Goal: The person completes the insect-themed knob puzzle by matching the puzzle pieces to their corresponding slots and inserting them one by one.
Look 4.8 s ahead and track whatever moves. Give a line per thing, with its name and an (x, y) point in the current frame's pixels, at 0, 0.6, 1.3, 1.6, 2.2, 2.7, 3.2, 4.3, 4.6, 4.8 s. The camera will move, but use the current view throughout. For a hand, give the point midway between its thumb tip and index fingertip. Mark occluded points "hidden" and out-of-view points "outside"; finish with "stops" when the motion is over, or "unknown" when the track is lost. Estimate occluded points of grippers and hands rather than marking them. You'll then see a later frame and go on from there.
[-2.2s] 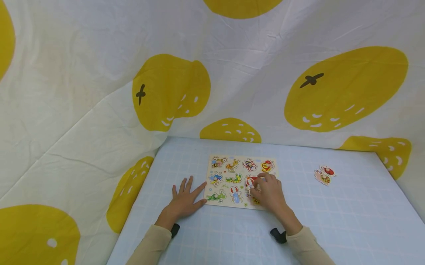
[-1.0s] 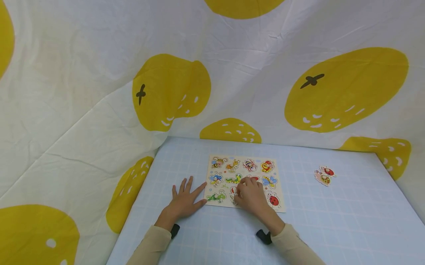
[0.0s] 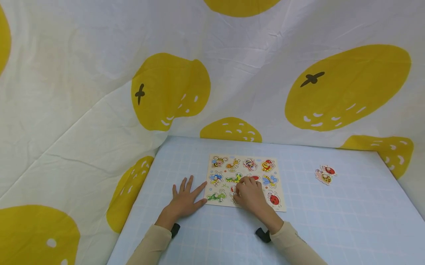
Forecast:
right hand: (236, 198) (237, 197) (250, 187) (258, 184) (277, 177) (294, 174) (310, 171) (331, 179) stops

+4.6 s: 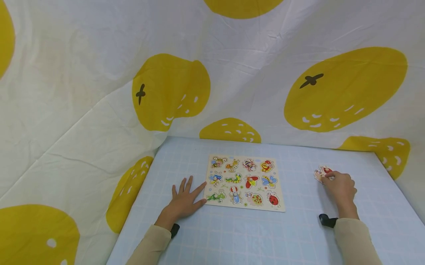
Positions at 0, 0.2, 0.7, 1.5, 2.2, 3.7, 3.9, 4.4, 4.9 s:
pink and yellow snail puzzle piece: (321, 176) (320, 176) (321, 176) (317, 178) (304, 179) (268, 190) (264, 192) (256, 195) (253, 198)
right hand: (329, 180) (329, 180) (329, 180) (323, 180) (308, 182) (271, 192) (267, 194) (260, 197) (256, 200)

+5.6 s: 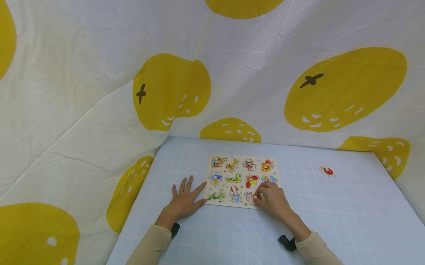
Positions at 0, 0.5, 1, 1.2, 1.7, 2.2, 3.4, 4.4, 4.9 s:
right hand: (255, 202) (255, 202) (254, 202) (254, 201) (254, 201) (261, 193) (294, 177) (330, 166) (335, 167)

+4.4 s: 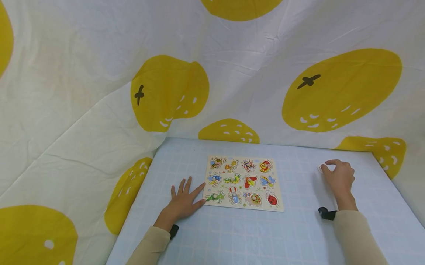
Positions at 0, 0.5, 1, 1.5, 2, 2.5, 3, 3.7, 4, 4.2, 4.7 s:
red ladybug puzzle piece: (322, 169) (322, 169) (324, 170) (323, 170) (323, 169) (321, 170) (312, 172) (297, 177) (291, 181) (286, 184) (277, 191)
right hand: (328, 166) (333, 167) (331, 170) (330, 172) (330, 172) (326, 173) (315, 175) (300, 179) (293, 184) (289, 186) (279, 193)

